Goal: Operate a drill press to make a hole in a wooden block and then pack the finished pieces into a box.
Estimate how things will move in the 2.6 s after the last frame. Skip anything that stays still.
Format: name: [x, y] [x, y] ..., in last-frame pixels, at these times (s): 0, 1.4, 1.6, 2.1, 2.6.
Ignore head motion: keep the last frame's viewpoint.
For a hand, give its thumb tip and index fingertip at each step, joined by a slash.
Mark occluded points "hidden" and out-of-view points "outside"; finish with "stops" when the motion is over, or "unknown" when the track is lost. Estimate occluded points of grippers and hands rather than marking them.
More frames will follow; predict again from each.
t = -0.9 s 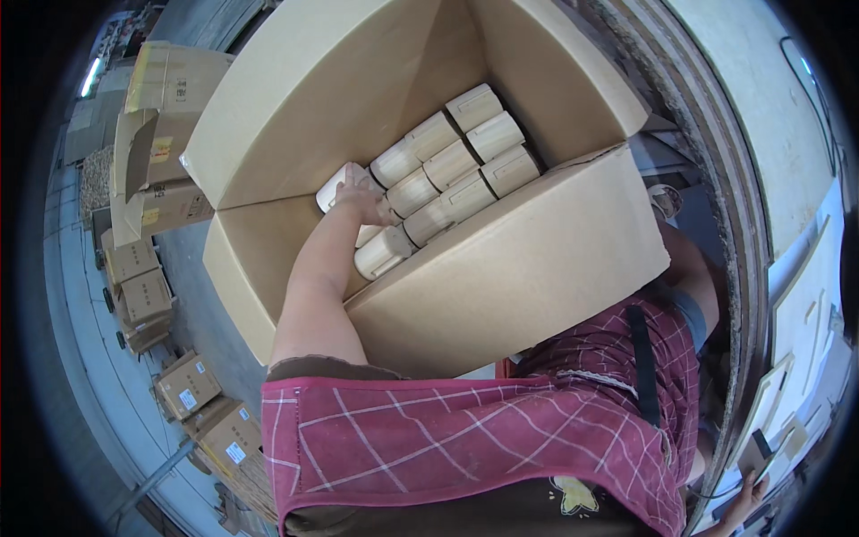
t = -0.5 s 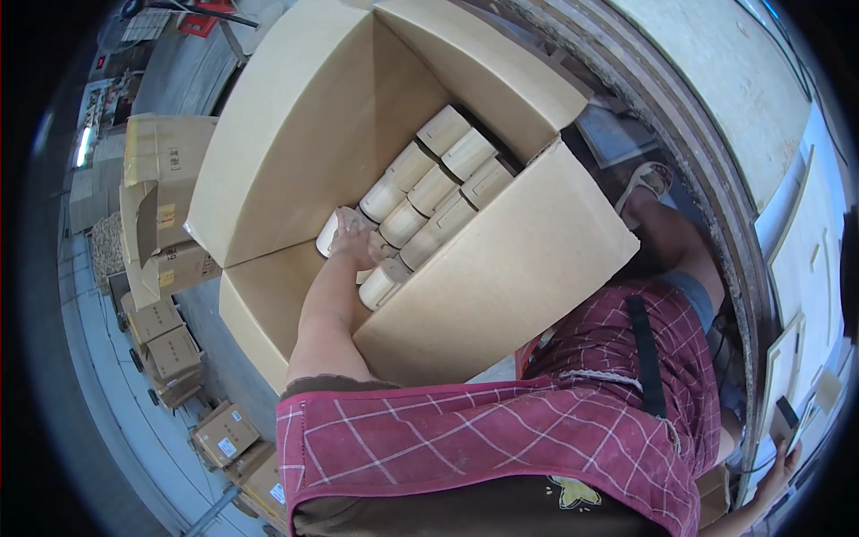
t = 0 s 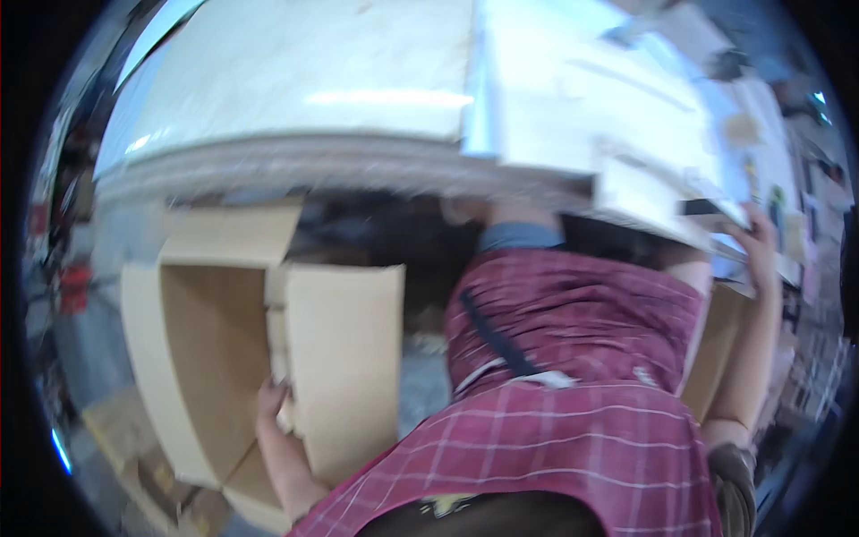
wooden jig with black block: [667, 204] [697, 208] [722, 209] [728, 232] [725, 222]
right hand: [730, 231]/[731, 213] [740, 239]/[747, 228] [755, 258]/[762, 249] [752, 271]/[758, 264] [750, 258]/[755, 250]

